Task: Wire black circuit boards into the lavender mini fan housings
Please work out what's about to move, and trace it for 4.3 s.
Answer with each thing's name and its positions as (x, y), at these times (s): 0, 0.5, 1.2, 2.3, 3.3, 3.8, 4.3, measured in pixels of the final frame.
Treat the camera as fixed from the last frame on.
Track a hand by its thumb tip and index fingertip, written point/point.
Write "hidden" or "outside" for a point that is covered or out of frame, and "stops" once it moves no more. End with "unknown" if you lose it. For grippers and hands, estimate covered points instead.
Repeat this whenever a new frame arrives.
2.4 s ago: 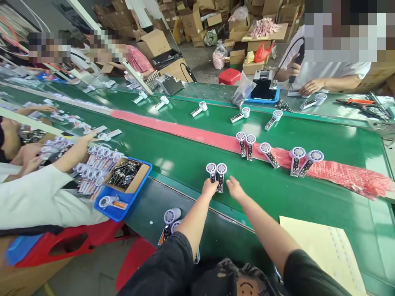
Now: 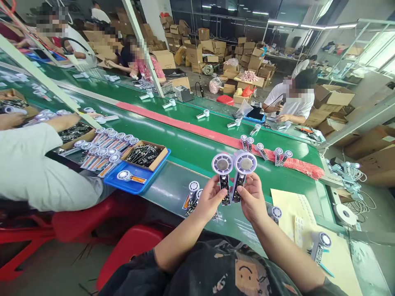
lavender mini fan with black circuit board: (223, 174) (168, 188) (159, 194) (155, 187) (171, 179) (187, 181) (209, 183)
lavender mini fan with black circuit board: (243, 173) (184, 189) (175, 197) (166, 190) (182, 181) (202, 183) (227, 188)
left hand: (226, 188)/(225, 174) (160, 206)/(173, 186) (148, 215)/(168, 197) (144, 207)/(163, 190) (163, 195)/(177, 181) (183, 197)/(192, 183) (208, 199)/(213, 186)
right hand: (239, 186)/(245, 174) (166, 206)/(188, 189) (154, 218)/(180, 202) (147, 210)/(173, 191) (167, 197)/(188, 183) (191, 197)/(207, 185) (218, 200)/(231, 190)

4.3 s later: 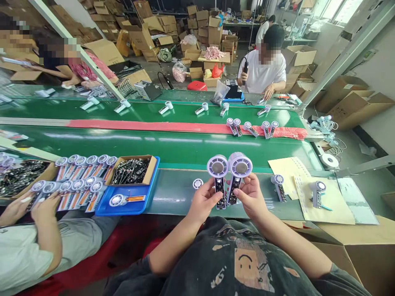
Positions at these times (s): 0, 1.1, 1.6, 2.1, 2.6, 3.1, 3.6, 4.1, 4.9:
lavender mini fan with black circuit board: (218, 177) (232, 172) (237, 177) (228, 177) (224, 184) (222, 192) (220, 203) (223, 208) (221, 212)
lavender mini fan with black circuit board: (238, 175) (252, 192) (261, 192) (250, 192) (259, 173) (255, 180) (244, 197) (246, 204) (245, 207)
left hand: (223, 192)/(222, 178) (234, 184)/(229, 172) (239, 190)/(234, 176) (230, 192)/(225, 178) (227, 200)/(225, 183) (225, 212)/(223, 190) (223, 223)/(223, 202) (226, 232)/(226, 208) (225, 237)/(226, 211)
right hand: (235, 190)/(242, 175) (254, 195)/(255, 185) (262, 162)/(266, 141) (252, 202)/(253, 198) (263, 182)/(254, 179) (250, 200)/(249, 184) (238, 222)/(241, 201) (241, 230)/(246, 206) (240, 234)/(245, 210)

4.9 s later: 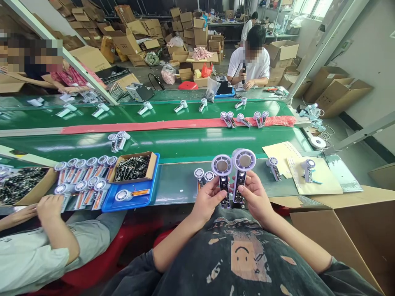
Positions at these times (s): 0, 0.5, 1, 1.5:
lavender mini fan with black circuit board: (222, 176) (223, 176) (224, 176) (249, 165)
lavender mini fan with black circuit board: (242, 171) (242, 172) (243, 172) (262, 163)
left hand: (228, 191)/(227, 177) (228, 191)/(227, 177) (229, 189)/(227, 176) (255, 175)/(249, 167)
right hand: (239, 186)/(242, 172) (238, 187)/(242, 172) (240, 185)/(242, 172) (264, 170)/(264, 162)

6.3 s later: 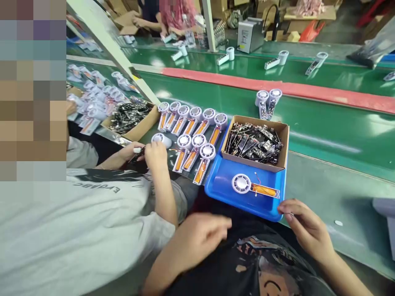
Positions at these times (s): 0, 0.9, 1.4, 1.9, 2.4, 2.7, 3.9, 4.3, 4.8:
lavender fan housing with orange battery: (206, 122) (211, 118) (214, 72) (202, 176) (189, 161) (182, 146) (232, 215) (247, 201) (247, 184)
lavender fan housing with orange battery: (218, 127) (223, 122) (231, 79) (214, 202) (181, 176) (192, 153) (255, 212) (290, 171) (257, 224)
lavender fan housing with orange battery: (252, 187) (252, 187) (249, 185) (249, 175) (253, 174) stops
left hand: (218, 192)/(221, 192) (225, 136)/(214, 127) (227, 95)/(221, 93) (214, 220)/(212, 202) (185, 183)/(197, 179) (196, 161)/(202, 160) (226, 210)/(234, 190) (233, 200)/(236, 183) (221, 195)/(219, 172)
right hand: (287, 214)/(280, 214) (329, 216)/(316, 213) (265, 206)/(258, 199) (250, 192)/(246, 183) (243, 208)/(237, 204) (251, 205)/(246, 203) (262, 247)/(250, 215) (296, 200)/(285, 174) (275, 240)/(255, 219)

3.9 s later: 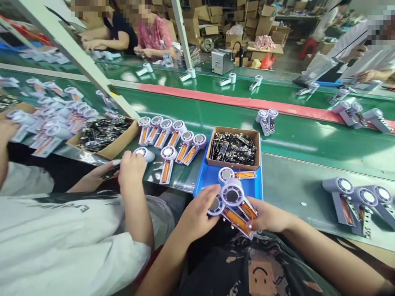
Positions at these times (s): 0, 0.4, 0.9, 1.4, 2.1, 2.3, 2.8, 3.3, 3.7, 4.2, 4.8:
lavender fan housing with orange battery: (219, 208) (231, 197) (226, 182) stops
lavender fan housing with orange battery: (238, 203) (259, 165) (241, 213) (237, 204) (236, 195) (236, 195) (241, 194) (227, 198) (228, 196) (232, 199) (229, 196)
black circuit board: hidden hidden hidden hidden (240, 143) (249, 156) (281, 177) (309, 182) stops
left hand: (214, 210)/(219, 189) (219, 201)/(221, 184) (208, 198)/(205, 176) (220, 171)/(223, 165) (244, 148)/(242, 147) (262, 150)/(248, 149) (262, 191)/(260, 179) (226, 205)/(226, 187) (226, 200)/(229, 192) (223, 203)/(231, 190) (209, 185)/(212, 173)
right hand: (247, 232)/(236, 210) (266, 187)/(258, 170) (257, 226)/(240, 212) (251, 210)/(241, 204) (245, 201)/(241, 189) (262, 195)/(259, 184) (287, 190)/(285, 196) (271, 214)/(267, 211) (247, 198)/(245, 197) (250, 204)/(246, 198) (244, 200)/(239, 195)

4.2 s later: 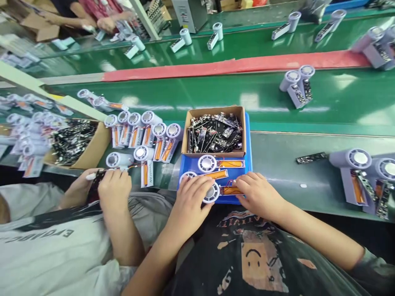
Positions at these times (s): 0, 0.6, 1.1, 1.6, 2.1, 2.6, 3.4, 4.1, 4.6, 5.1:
lavender fan housing with orange battery: (219, 192) (215, 189) (209, 191) (242, 200) stops
blue plastic tray: (215, 161) (215, 161) (215, 161) (216, 165) (241, 163) (250, 167) (251, 171) stops
cardboard box of circuit boards: (214, 133) (214, 133) (214, 133) (216, 134) (241, 133) (252, 137) stops
black circuit board: hidden hidden hidden hidden hidden hidden hidden (197, 170) (208, 161) (205, 165)
left hand: (208, 199)/(214, 184) (191, 182)/(193, 167) (201, 198)/(196, 175) (189, 193)/(178, 172) (204, 179)/(204, 159) (210, 181)/(208, 162) (219, 169)/(221, 155) (195, 175)/(191, 166) (205, 166)/(204, 157) (204, 172)/(204, 163)
right hand: (239, 194)/(235, 189) (231, 192)/(227, 186) (227, 197)/(225, 192) (223, 131)/(222, 112) (266, 167)/(274, 150) (284, 175)/(302, 155) (275, 147)/(271, 144) (275, 177)/(270, 171) unknown

